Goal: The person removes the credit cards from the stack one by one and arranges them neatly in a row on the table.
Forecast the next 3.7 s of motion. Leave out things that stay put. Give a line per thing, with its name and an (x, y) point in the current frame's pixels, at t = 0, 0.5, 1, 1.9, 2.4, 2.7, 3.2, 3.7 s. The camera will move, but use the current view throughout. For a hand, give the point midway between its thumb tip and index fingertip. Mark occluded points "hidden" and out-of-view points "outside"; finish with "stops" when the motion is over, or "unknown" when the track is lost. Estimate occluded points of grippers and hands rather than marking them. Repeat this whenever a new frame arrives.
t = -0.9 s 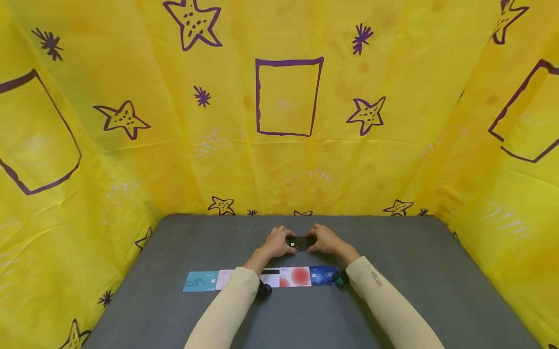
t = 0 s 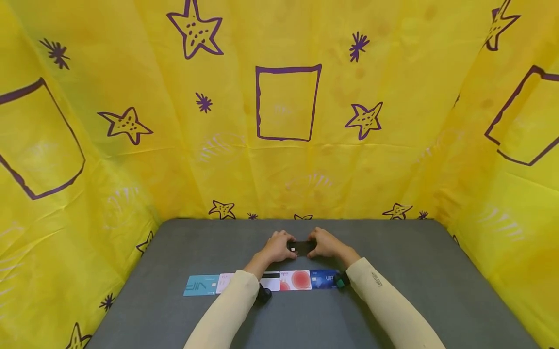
black credit card: (302, 248) (303, 248) (308, 247) (327, 256) (339, 263) (347, 268) (355, 274) (357, 278)
left hand: (294, 251) (296, 251) (300, 250) (318, 260) (331, 267) (337, 271) (343, 278) (346, 282)
right hand: (305, 252) (307, 251) (312, 250) (331, 260) (344, 267) (351, 272) (358, 277) (361, 282)

